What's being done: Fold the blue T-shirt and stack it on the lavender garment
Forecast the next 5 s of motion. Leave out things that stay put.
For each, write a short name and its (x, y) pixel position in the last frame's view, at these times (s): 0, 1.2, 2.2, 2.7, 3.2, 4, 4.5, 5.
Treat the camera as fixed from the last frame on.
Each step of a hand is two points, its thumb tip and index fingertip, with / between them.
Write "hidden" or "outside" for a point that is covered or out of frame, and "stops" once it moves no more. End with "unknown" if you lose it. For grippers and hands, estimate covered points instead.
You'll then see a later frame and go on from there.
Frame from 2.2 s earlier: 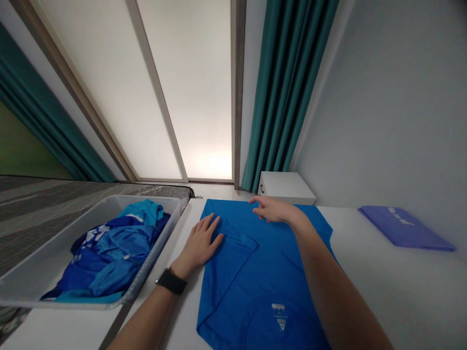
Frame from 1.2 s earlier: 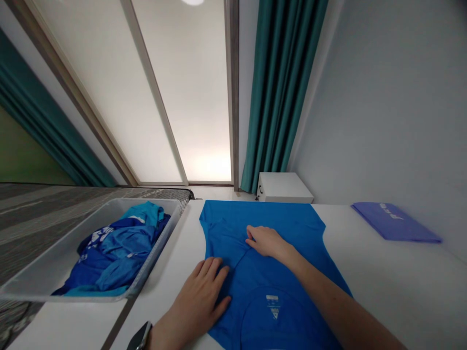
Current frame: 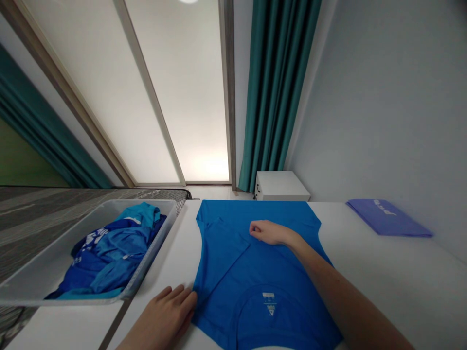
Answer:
left hand: (184, 307)/(191, 316) (224, 252)/(224, 230) (214, 248)/(211, 229) (211, 245)/(208, 227) (201, 237)/(200, 225) (204, 238)/(203, 224) (201, 233)/(202, 222) (199, 233)/(208, 227)
right hand: (252, 234)/(252, 237) (251, 235)/(251, 238) (214, 236)/(209, 224) (212, 241)/(211, 225) stops

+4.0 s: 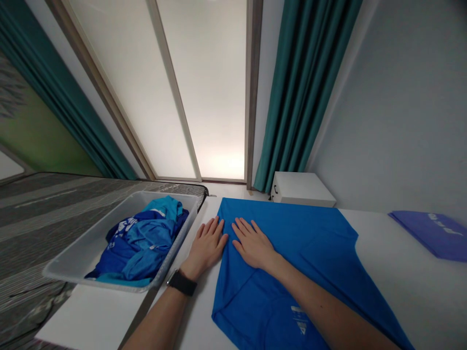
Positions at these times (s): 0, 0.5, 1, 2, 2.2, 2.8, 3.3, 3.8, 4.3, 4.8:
left hand: (224, 236)/(223, 222) (221, 231)/(222, 219) (220, 230)/(228, 225) (229, 236)/(231, 226) (228, 237)/(231, 226) (229, 236)/(230, 224) (240, 247)/(237, 229) (238, 249)/(235, 228) (227, 237)/(225, 222) (224, 237)/(223, 222)

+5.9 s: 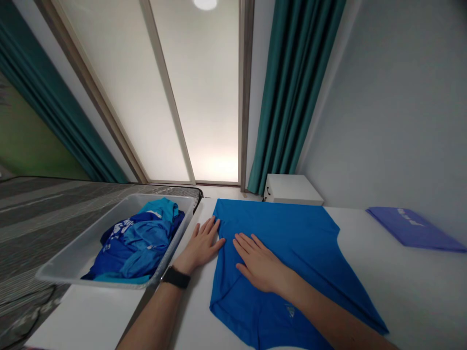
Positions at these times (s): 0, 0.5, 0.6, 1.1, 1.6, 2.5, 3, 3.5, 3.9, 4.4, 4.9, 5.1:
left hand: (223, 239)/(220, 221) (223, 236)/(221, 217) (224, 235)/(223, 216) (226, 265)/(229, 238) (224, 262)/(232, 242) (220, 290)/(228, 260) (209, 314)/(226, 283) (200, 339)/(221, 298) (193, 344)/(219, 306) (194, 315)/(212, 289) (209, 307)/(214, 302) (208, 308)/(209, 309)
right hand: (235, 265)/(231, 241) (243, 276)/(236, 254) (243, 276)/(235, 254) (243, 277)/(236, 254) (259, 258)/(248, 250) (266, 242)/(267, 247) (267, 240)/(267, 245) (245, 278)/(233, 260) (236, 317)/(218, 294) (237, 309)/(221, 282) (258, 277)/(246, 264) (242, 305)/(230, 299)

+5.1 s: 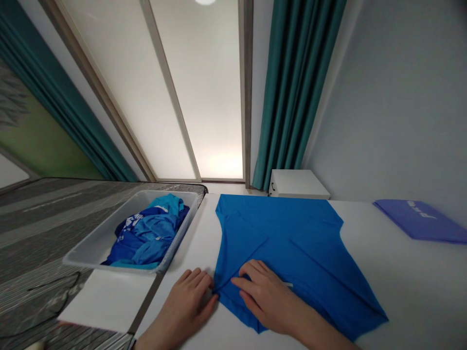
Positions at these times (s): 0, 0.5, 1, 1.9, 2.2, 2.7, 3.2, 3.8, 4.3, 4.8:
left hand: (211, 293)/(212, 294) (208, 289)/(211, 295) (206, 290)/(209, 297) (202, 290)/(210, 291) (204, 297)/(219, 283) (201, 306)/(221, 292) (211, 290)/(214, 296) (223, 272)/(231, 249) (227, 267)/(233, 243) (251, 266)/(256, 241)
right hand: (242, 291)/(231, 285) (230, 313)/(222, 299) (225, 320)/(216, 298) (226, 322)/(214, 296) (226, 314)/(214, 294) (228, 307)/(217, 287) (230, 307)/(218, 287) (246, 276)/(238, 258) (270, 264)/(264, 242) (312, 273)/(306, 246)

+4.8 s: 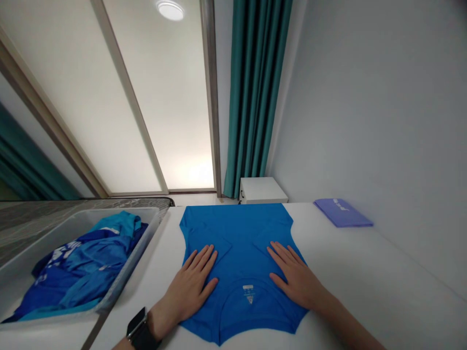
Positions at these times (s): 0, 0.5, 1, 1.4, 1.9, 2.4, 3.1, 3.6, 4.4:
blue T-shirt: (242, 260) (243, 261) (243, 275) (244, 281) (242, 278) (242, 277) (244, 289) stops
left hand: (217, 279)/(221, 252) (217, 286)/(221, 255) (214, 305)/(219, 271) (212, 308)/(218, 273) (223, 247)/(224, 229) unknown

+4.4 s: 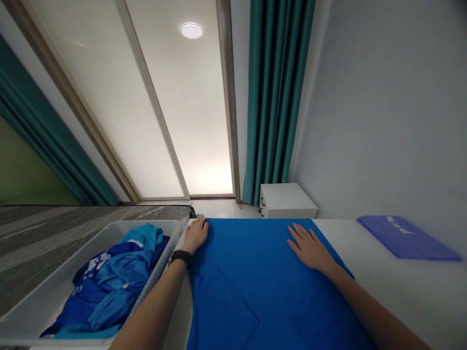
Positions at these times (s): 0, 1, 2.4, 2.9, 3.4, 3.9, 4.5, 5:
blue T-shirt: (270, 320) (269, 320) (272, 324) (272, 325) (273, 333) (274, 337) (270, 313) (268, 307)
left hand: (207, 223)/(207, 220) (206, 214)/(207, 212) (229, 266)/(228, 246) (229, 268)/(227, 247) (229, 273)/(227, 251) (232, 265)/(231, 246) (279, 245)/(279, 231) (284, 238)/(284, 230)
right hand: (287, 241)/(289, 227) (288, 241)/(289, 227) (291, 271)/(287, 251) (291, 272)/(288, 252) unknown

